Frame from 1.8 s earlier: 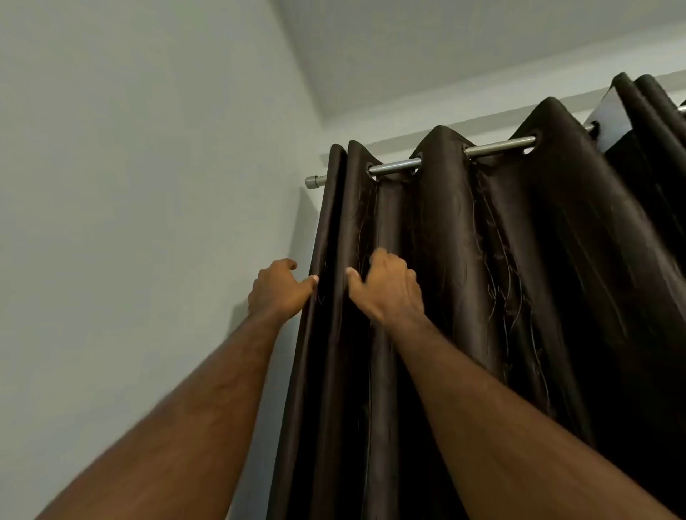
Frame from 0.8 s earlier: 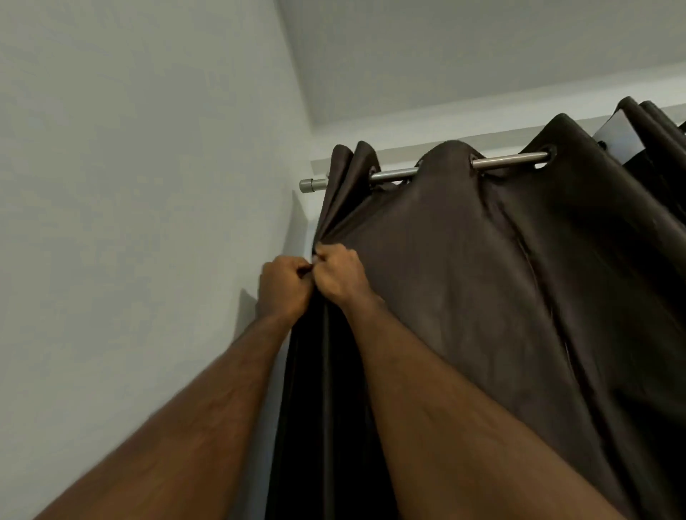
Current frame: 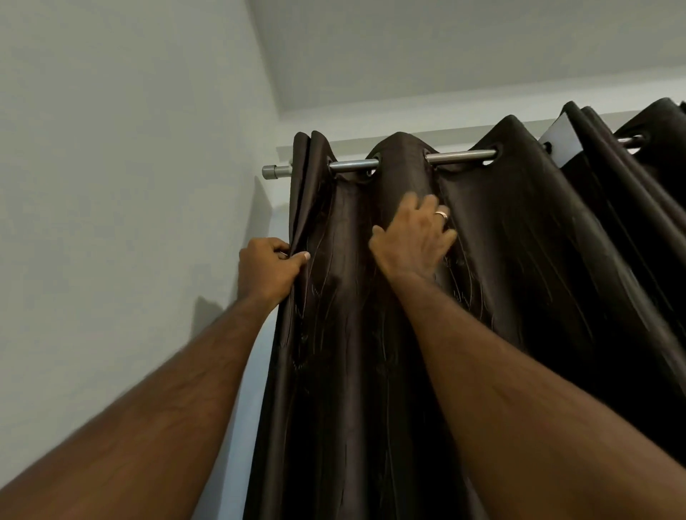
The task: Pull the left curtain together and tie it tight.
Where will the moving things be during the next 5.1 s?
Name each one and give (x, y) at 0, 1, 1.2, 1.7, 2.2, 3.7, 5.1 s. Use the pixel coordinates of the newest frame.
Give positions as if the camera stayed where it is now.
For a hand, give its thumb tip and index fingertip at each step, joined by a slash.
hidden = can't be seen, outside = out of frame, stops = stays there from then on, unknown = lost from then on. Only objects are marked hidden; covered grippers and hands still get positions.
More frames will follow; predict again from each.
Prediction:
dark brown eyelet curtain: (402, 311) (362, 323) (365, 325) (368, 326) (336, 333) outside outside
left hand: (309, 253)/(297, 255) (329, 263)/(323, 281) (325, 268)/(326, 269) (325, 277)/(321, 269) (317, 275)/(317, 272) outside outside
right hand: (375, 226)/(405, 207) (327, 252)/(315, 261) (370, 241)/(366, 227) (425, 243)/(421, 245) (351, 260)/(345, 264) outside outside

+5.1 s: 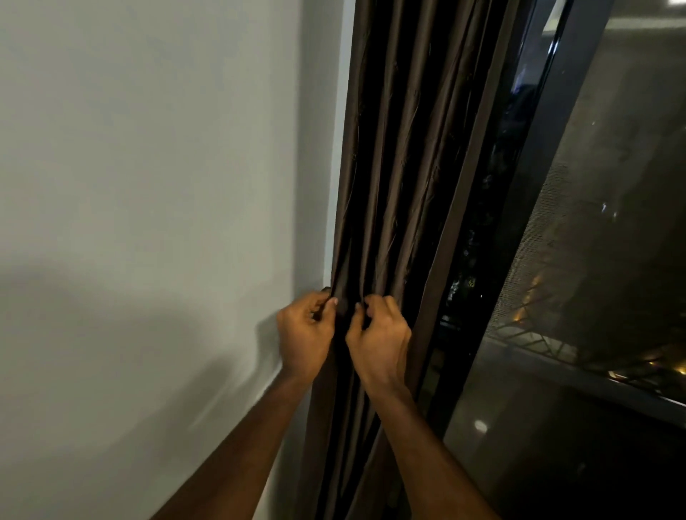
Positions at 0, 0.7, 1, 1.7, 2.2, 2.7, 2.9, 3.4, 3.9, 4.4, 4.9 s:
dark brown eyelet curtain: (391, 247) (389, 257) (390, 261) (387, 266) (386, 272) (383, 267) (386, 267) (385, 266) (383, 266) (386, 261) (389, 258)
left hand: (330, 300)/(333, 301) (330, 318)/(335, 311) (340, 319)/(341, 321) (330, 319)/(336, 321) (347, 322)/(341, 336) (335, 315)/(337, 314) (336, 315)/(337, 316) (346, 321)/(347, 335) (341, 314)/(340, 322) (349, 315)/(350, 324) (360, 317)/(356, 326)
right hand: (361, 307)/(365, 303) (341, 331)/(337, 339) (341, 332)/(340, 337) (358, 342)/(356, 342) (345, 347)/(341, 346) (383, 343)/(388, 335) (375, 350)/(372, 354) (349, 345)/(344, 343) (397, 335)/(407, 326) (360, 340)/(358, 345) (358, 337)/(351, 340)

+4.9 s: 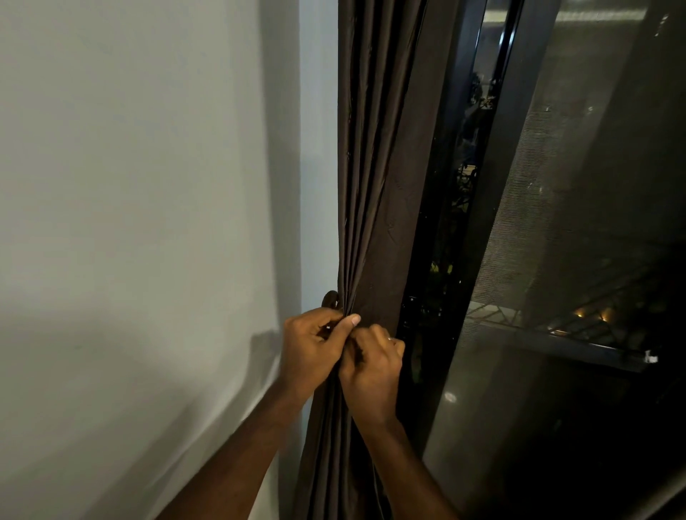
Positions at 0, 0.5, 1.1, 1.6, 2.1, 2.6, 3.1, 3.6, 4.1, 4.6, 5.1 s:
dark brown eyelet curtain: (375, 247) (369, 244) (358, 247) (349, 242) (345, 239) (350, 239) (347, 239) (347, 238) (352, 244) (342, 243) (335, 241)
left hand: (353, 314)/(349, 323) (331, 308)/(329, 318) (341, 309)/(343, 315) (328, 304)/(329, 313) (322, 302)/(320, 304) (325, 312)/(327, 311) (329, 303)/(331, 306) (320, 307)/(319, 306) (334, 317)/(336, 306) (332, 313)/(333, 313) (323, 316)/(322, 311)
right hand: (352, 335)/(345, 339) (386, 315)/(394, 297) (351, 332)/(348, 323) (353, 334)/(343, 321) (367, 308)/(369, 305) (348, 333)/(348, 326) (335, 334)/(325, 323) (369, 310)/(370, 306) (342, 339)/(339, 331) (334, 345)/(322, 334) (356, 315)/(368, 303)

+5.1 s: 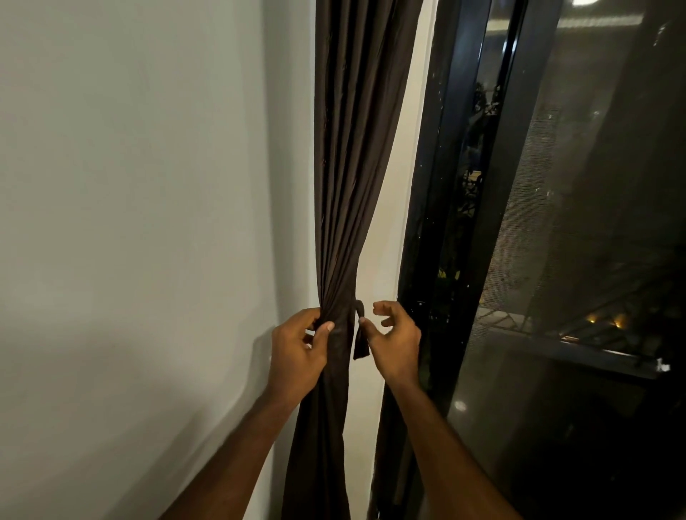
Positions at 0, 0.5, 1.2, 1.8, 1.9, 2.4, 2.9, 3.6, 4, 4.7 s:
dark brown eyelet curtain: (340, 247) (346, 249) (364, 248) (361, 247) (362, 247) (365, 248) (355, 255) (360, 256) (358, 254) (370, 253)
brown fabric tie-back strap: (361, 330) (365, 321) (378, 332) (372, 319) (371, 322) (362, 316) (356, 320) (360, 320) (356, 317) (364, 313)
left hand: (329, 320)/(328, 315) (336, 321)/(338, 317) (365, 337)/(354, 307) (360, 302)/(362, 324) (349, 302)/(367, 321) (355, 301)/(363, 314) (350, 314)/(357, 322) (362, 324)/(364, 331) (357, 320)/(357, 320) (365, 314)/(365, 324)
right hand: (362, 319)/(373, 307) (366, 326)/(349, 309) (351, 334)/(334, 323) (374, 307)/(368, 327) (375, 306)/(362, 316) (362, 312)/(342, 318) (350, 344)/(339, 341) (368, 314)/(381, 298) (357, 326)/(355, 306) (369, 321)/(359, 300)

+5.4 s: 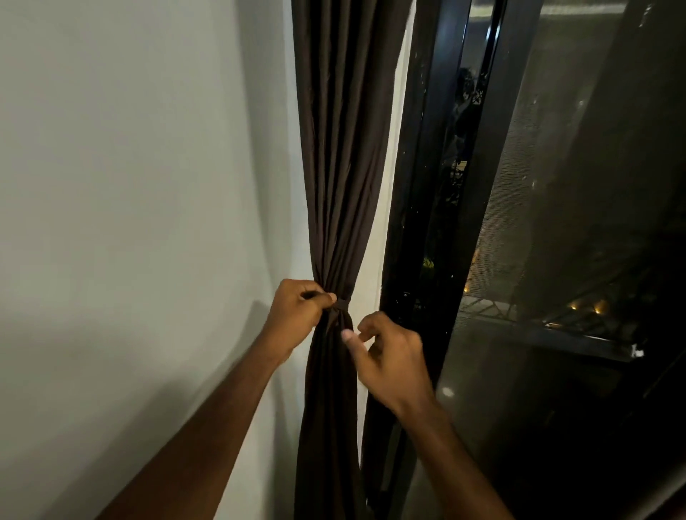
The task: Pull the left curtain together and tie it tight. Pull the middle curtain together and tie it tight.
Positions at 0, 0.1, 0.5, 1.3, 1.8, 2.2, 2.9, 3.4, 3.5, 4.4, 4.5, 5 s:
dark brown eyelet curtain: (338, 247) (348, 245) (360, 247) (360, 257) outside stops
brown fabric tie-back strap: (338, 306) (344, 310) (355, 311) (358, 308) (364, 294) (364, 294) (364, 294) (364, 294) (364, 294) hidden hidden hidden
left hand: (332, 294)/(332, 309) (339, 299)/(337, 313) (349, 305)/(358, 314) (342, 274)/(346, 294) (384, 340)/(367, 358) (536, 358)/(509, 368) outside outside outside outside outside outside
right hand: (343, 331)/(357, 330) (322, 337)/(347, 331) (363, 318)/(364, 316) (376, 339)/(379, 348) (395, 344)/(403, 344) (552, 389)/(560, 385) outside outside outside outside outside unknown

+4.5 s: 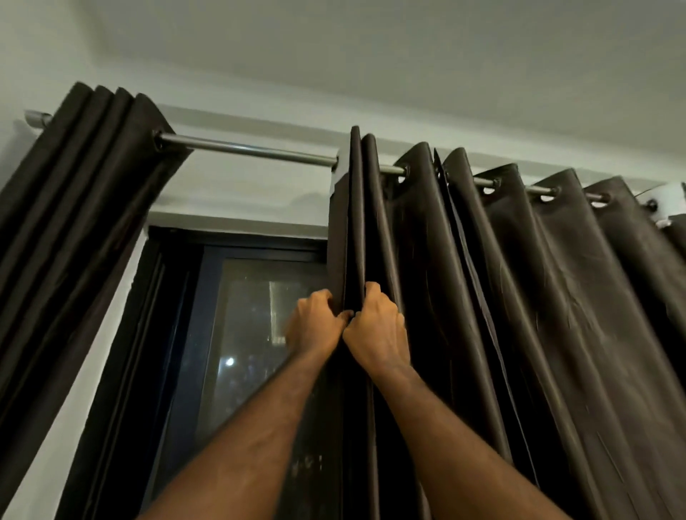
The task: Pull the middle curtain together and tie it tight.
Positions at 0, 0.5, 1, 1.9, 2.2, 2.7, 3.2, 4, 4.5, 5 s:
dark brown curtain with white header lining: (407, 332) (343, 313) (284, 313) (367, 312) (368, 310) (350, 308) (366, 311) (313, 303) (333, 311) (304, 305)
left hand: (348, 308)/(338, 309) (269, 285)/(264, 281) (227, 260)/(222, 275) (289, 236)/(284, 245) (284, 234)/(276, 237) (289, 234)/(286, 229) (318, 240)/(309, 236) (289, 237)/(286, 230) (305, 259)/(299, 247) (287, 261)/(293, 248)
right hand: (353, 312)/(361, 293) (357, 248)/(368, 235) (344, 243)/(345, 238) (323, 243)/(309, 239) (368, 234)/(383, 227) (301, 208)/(300, 213) (336, 228)/(327, 222) (294, 228)/(293, 223) (336, 233)/(323, 228) (325, 225)/(325, 219)

